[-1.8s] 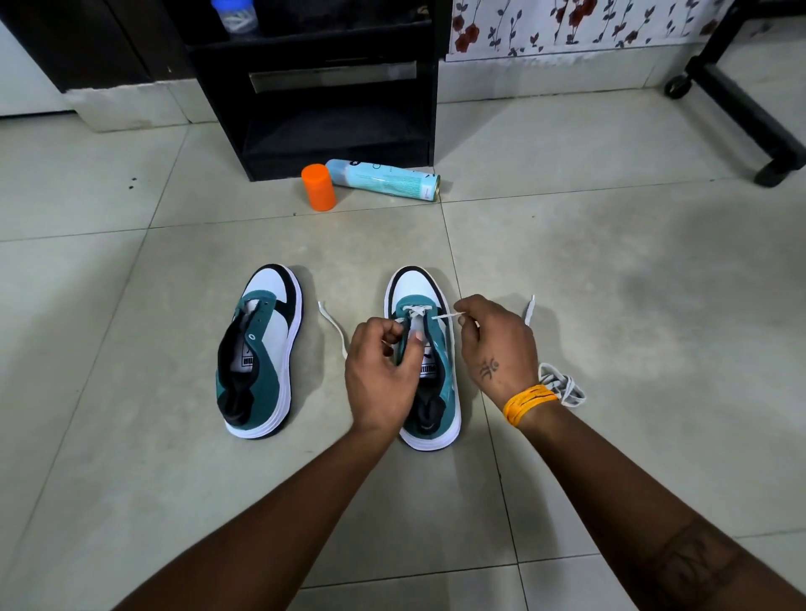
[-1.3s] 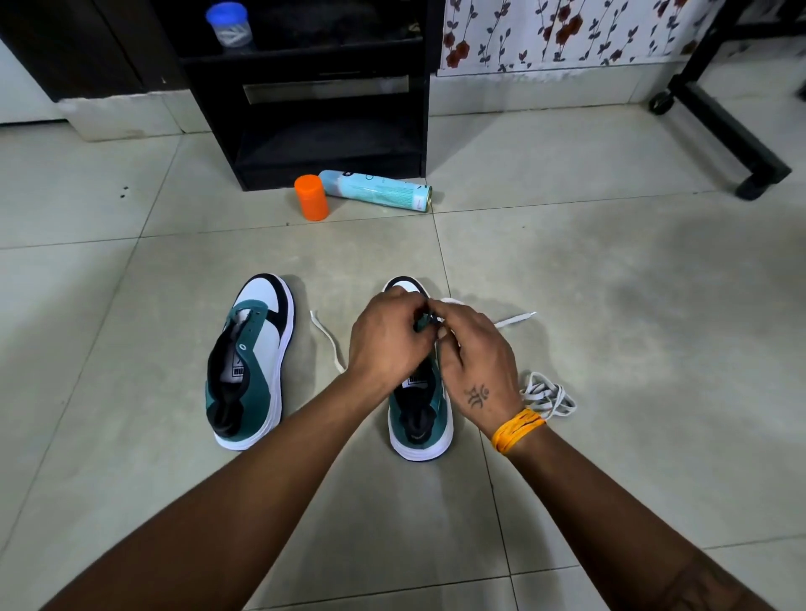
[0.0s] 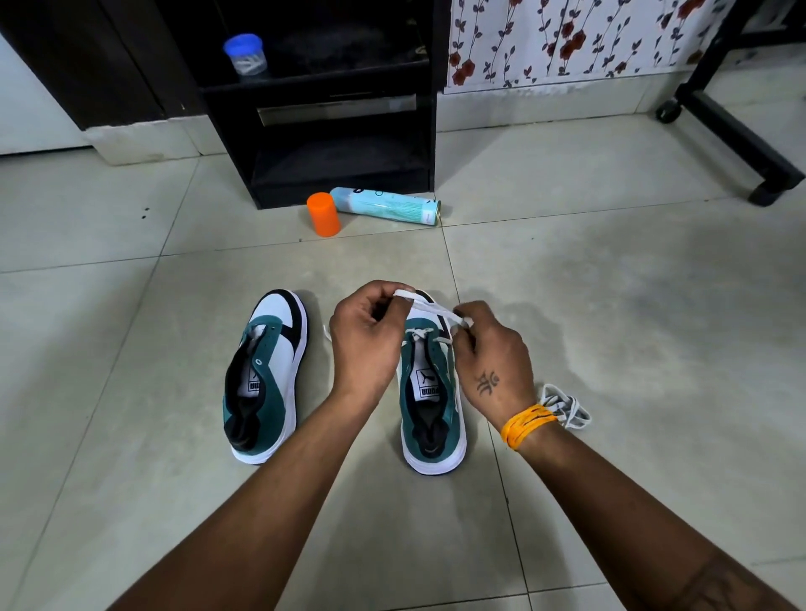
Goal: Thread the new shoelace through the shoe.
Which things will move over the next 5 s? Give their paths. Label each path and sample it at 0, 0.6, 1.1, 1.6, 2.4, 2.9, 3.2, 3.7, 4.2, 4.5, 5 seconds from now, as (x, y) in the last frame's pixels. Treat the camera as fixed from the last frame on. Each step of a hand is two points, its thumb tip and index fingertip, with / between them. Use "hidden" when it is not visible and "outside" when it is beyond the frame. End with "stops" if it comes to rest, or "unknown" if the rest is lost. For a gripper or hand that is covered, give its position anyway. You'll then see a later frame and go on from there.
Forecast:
white shoelace: (432, 309) (425, 308) (427, 310) (412, 307) (433, 325) (423, 337) (422, 336) (412, 340) (409, 341) (410, 339) (419, 345)
left hand: (403, 298)/(416, 297) (421, 308)/(429, 312) (420, 307)/(427, 313) (424, 308)/(429, 313) (410, 326)/(407, 331) (419, 339)/(414, 338) (418, 363)/(412, 353) (400, 358)/(412, 349) (404, 354)/(415, 343) (403, 344)/(414, 344) (384, 358)/(393, 364)
right hand: (457, 323)/(458, 315) (440, 323)/(441, 315) (441, 330)/(446, 329) (439, 328)/(442, 322) (466, 328)/(466, 335) (442, 337)/(436, 337) (440, 339)/(437, 339) (421, 347)/(421, 346) (423, 349)/(424, 349) (423, 353)/(418, 352) (427, 376)/(438, 363)

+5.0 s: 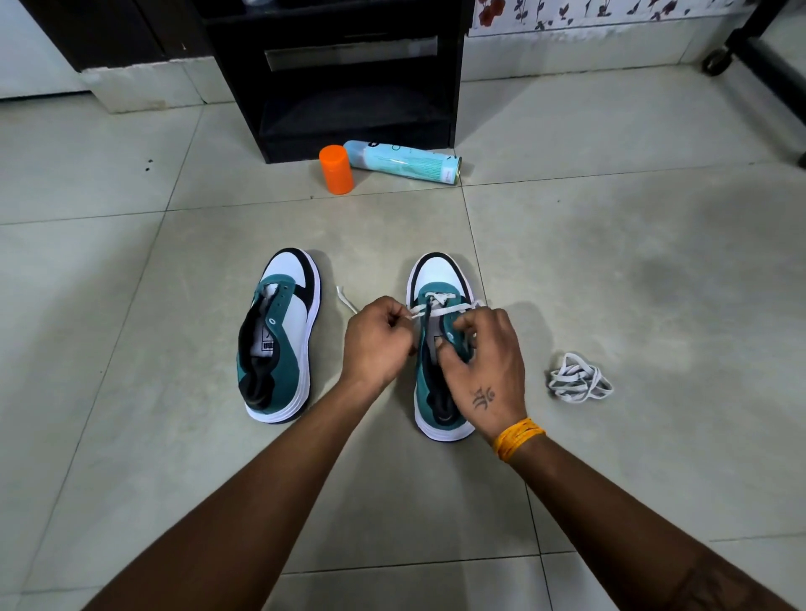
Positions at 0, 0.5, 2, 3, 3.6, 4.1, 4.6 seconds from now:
white shoelace: (438, 309) (432, 306) (418, 314) (421, 305) (417, 297) (414, 277) (413, 275)
left hand: (402, 321)/(410, 328) (407, 329)/(407, 323) (399, 331)/(390, 339) (404, 307)/(402, 321) (407, 256)/(412, 287) (402, 237)/(413, 268) (398, 239)/(410, 265)
right hand: (446, 341)/(459, 327) (459, 339)/(467, 329) (462, 336)/(468, 330) (480, 335)/(482, 328) (447, 320)/(461, 310) (434, 283)/(435, 289) (433, 280)/(439, 291)

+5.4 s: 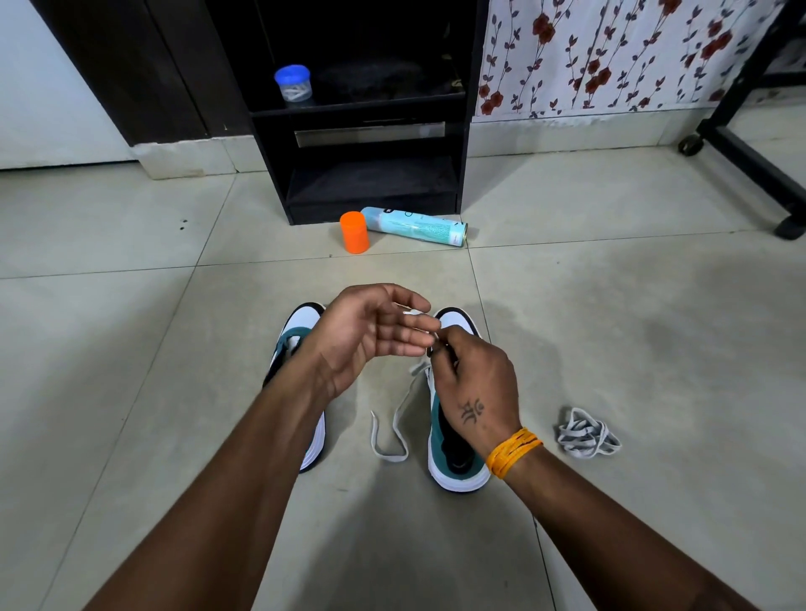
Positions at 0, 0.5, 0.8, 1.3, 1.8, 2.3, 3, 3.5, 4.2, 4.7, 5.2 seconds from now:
white shoelace: (426, 346) (425, 362) (466, 348) (459, 352) (462, 351) (461, 354) (463, 361) (457, 359) (471, 366) (469, 364) (478, 364)
left hand: (401, 315)/(426, 313) (415, 312)/(422, 313) (461, 346)/(466, 350) (458, 368)/(449, 367) (458, 362)/(461, 362) (455, 374)/(463, 356) (443, 382)/(434, 386) (445, 381)/(434, 386) (441, 381)/(433, 387) (436, 379)/(431, 386) (464, 372)/(463, 356)
right hand: (442, 341)/(438, 347) (478, 359)/(485, 337) (462, 383)/(471, 368) (472, 382)/(473, 368) (480, 390)/(474, 367) (490, 366)/(483, 369) (506, 369)/(504, 372) (496, 374)/(503, 376) (513, 384)/(515, 382) (498, 369)/(498, 374) (498, 367)/(490, 362)

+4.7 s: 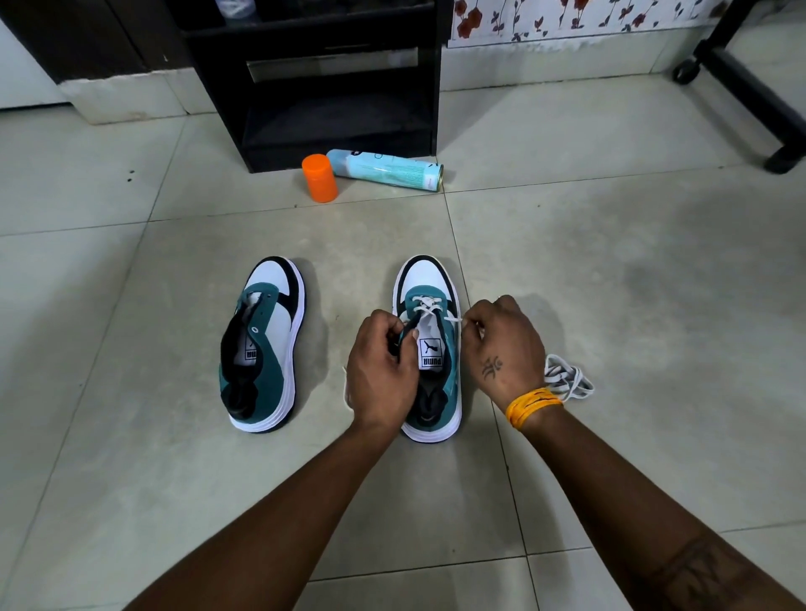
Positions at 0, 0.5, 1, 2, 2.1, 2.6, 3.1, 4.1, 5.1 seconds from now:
white shoelace: (441, 315) (448, 314) (456, 299) (438, 288) (437, 292) (432, 299) (427, 304) (419, 313) (420, 309)
left hand: (406, 332)/(399, 339) (433, 323)/(432, 307) (445, 291)/(457, 288) (435, 280)/(438, 276) (432, 280)/(437, 271) (421, 289)/(421, 280) (427, 332)/(412, 321) (402, 329)/(405, 326) (403, 324)/(408, 323)
right hand: (471, 319)/(471, 324) (468, 317)/(459, 311) (469, 295)/(450, 291) (443, 291)/(438, 287) (447, 284)/(442, 290) (456, 300)/(450, 284) (445, 308)/(439, 305) (422, 330)/(417, 329) (421, 327)/(421, 320)

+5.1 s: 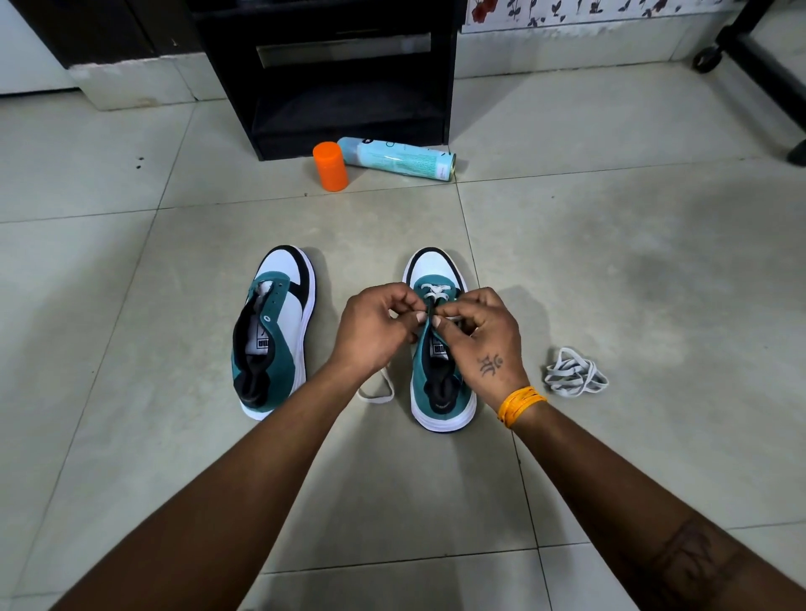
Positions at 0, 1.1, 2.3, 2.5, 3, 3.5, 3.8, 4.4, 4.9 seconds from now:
white shoelace: (433, 300) (444, 304) (435, 308) (436, 305) (420, 315) (420, 313) (414, 311) (401, 273) (400, 247)
left hand: (416, 315)/(421, 314) (417, 329)/(414, 327) (414, 324)/(407, 321) (413, 325)/(399, 334) (409, 302)/(401, 318) (405, 308)/(404, 312) (399, 297)/(391, 313) (409, 252)/(414, 271) (399, 247)/(402, 281)
right hand: (434, 318)/(434, 311) (459, 329)/(464, 329) (461, 330)/(467, 330) (463, 329)/(468, 329) (464, 328)/(468, 330) (467, 330)/(469, 331) (465, 330)/(469, 331) (426, 264)/(426, 265) (413, 270)/(414, 250)

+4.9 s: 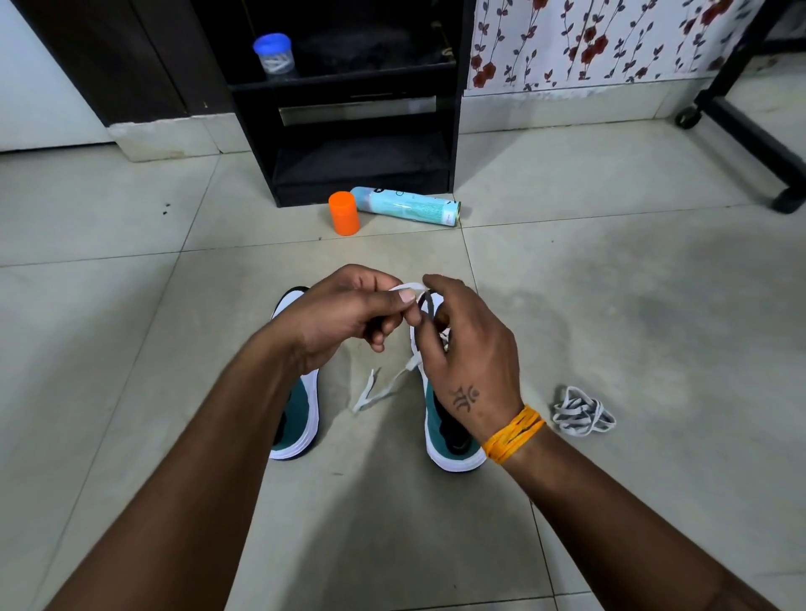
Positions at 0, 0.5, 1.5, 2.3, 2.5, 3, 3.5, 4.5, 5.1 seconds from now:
white shoelace: (416, 292) (421, 322) (430, 342) (447, 340) (446, 338) (447, 336) (451, 339) (449, 350) (444, 349)
left hand: (415, 292)/(418, 323) (399, 287)/(409, 292) (421, 316)/(421, 326) (442, 373)/(435, 373) (446, 366)/(439, 369) (445, 358)/(452, 356) (451, 360)/(454, 350) (433, 373)/(417, 388) (434, 374)/(415, 396)
right hand: (427, 313)/(427, 295) (438, 325)/(433, 332) (464, 346)/(459, 341) (467, 371)/(468, 358) (466, 372)/(468, 359) (467, 378)/(463, 358) (474, 354)/(467, 352) (495, 358)/(496, 357) (490, 373)/(493, 360)

